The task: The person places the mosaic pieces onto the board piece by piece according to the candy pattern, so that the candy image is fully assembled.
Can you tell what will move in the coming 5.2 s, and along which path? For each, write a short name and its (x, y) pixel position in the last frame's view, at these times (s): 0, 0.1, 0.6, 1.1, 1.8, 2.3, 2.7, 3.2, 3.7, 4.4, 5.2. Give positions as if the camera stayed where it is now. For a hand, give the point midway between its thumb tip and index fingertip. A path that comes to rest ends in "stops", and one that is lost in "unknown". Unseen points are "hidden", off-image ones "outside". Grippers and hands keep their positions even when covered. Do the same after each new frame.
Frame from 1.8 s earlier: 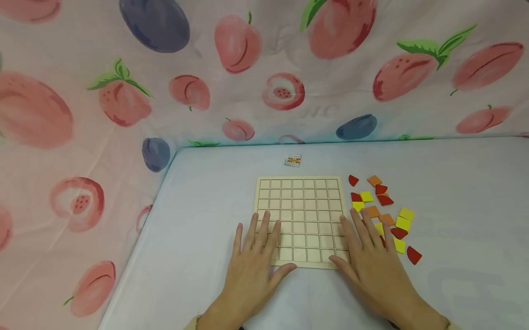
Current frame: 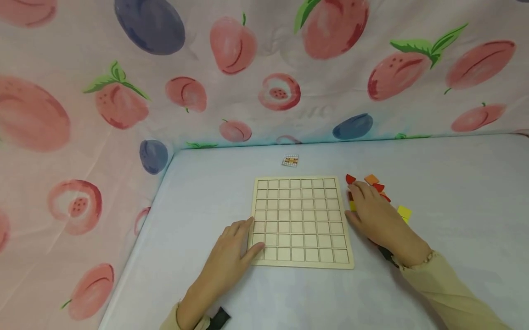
red quarter-circle tile: (350, 196) (350, 196) (350, 196) (351, 193) (351, 194) (347, 195) (339, 198) (333, 203) stops
right hand: (349, 200) (349, 199) (351, 197) (351, 198) (352, 200) (348, 201) (339, 204) (333, 204) (330, 205) (332, 204) (346, 204)

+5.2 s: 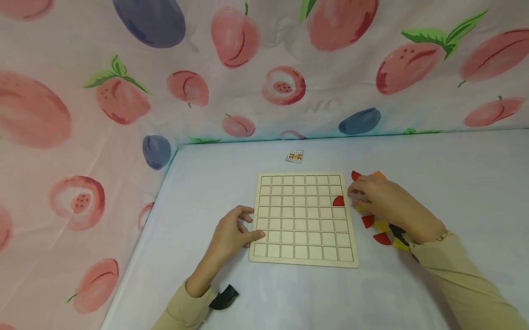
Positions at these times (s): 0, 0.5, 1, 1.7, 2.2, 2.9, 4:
yellow square tile: (360, 207) (361, 203) (361, 202) (356, 204) (345, 208) (339, 210) (339, 212)
right hand: (351, 201) (358, 208) (358, 208) (354, 209) (343, 211) (338, 211) (346, 213)

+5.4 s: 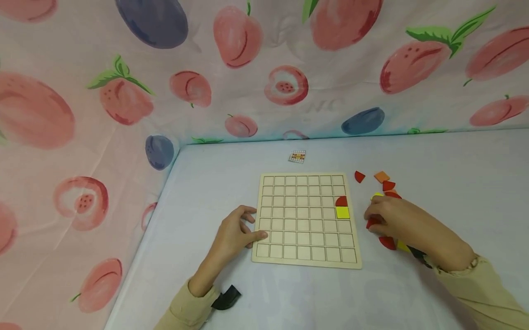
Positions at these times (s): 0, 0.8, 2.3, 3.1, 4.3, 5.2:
red quarter-circle tile: (372, 222) (354, 221) (344, 225) stops
right hand: (368, 229) (353, 223) (344, 225) (363, 212) (374, 210) (378, 203)

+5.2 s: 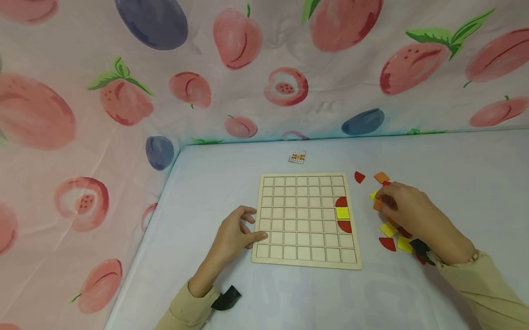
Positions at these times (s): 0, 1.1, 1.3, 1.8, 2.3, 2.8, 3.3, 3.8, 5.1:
orange square tile: (379, 204) (344, 201) (342, 200) (334, 205) (329, 211) stops
right hand: (378, 204) (343, 202) (341, 201) (332, 205) (328, 210) (325, 215) (326, 213) (345, 194) (357, 182)

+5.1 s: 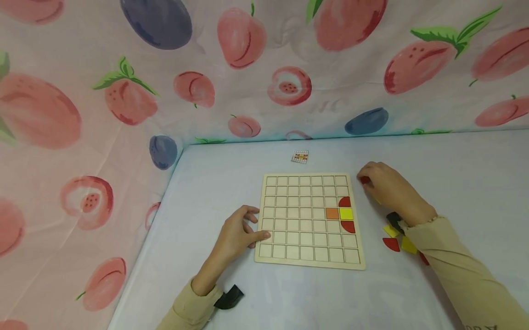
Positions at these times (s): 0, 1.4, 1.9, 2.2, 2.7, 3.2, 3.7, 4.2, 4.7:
red quarter-circle tile: (365, 180) (362, 178) (356, 179) (350, 181) (340, 193) (334, 198) (332, 201) stops
right hand: (360, 182) (358, 184) (350, 187) (344, 188) (339, 191) (333, 195) (330, 198) (327, 200) (332, 199)

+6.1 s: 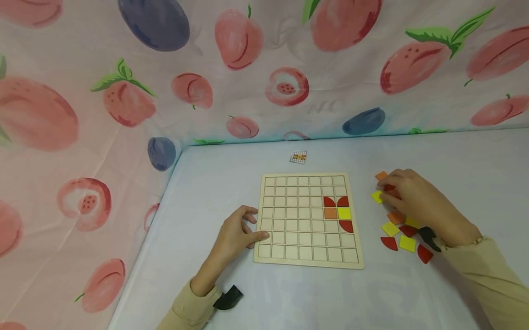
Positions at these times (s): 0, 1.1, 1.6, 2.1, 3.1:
red quarter-circle tile: (388, 187) (383, 187) (382, 186) (381, 185) (344, 206)
right hand: (380, 194) (380, 190) (381, 189) (380, 191) (342, 211)

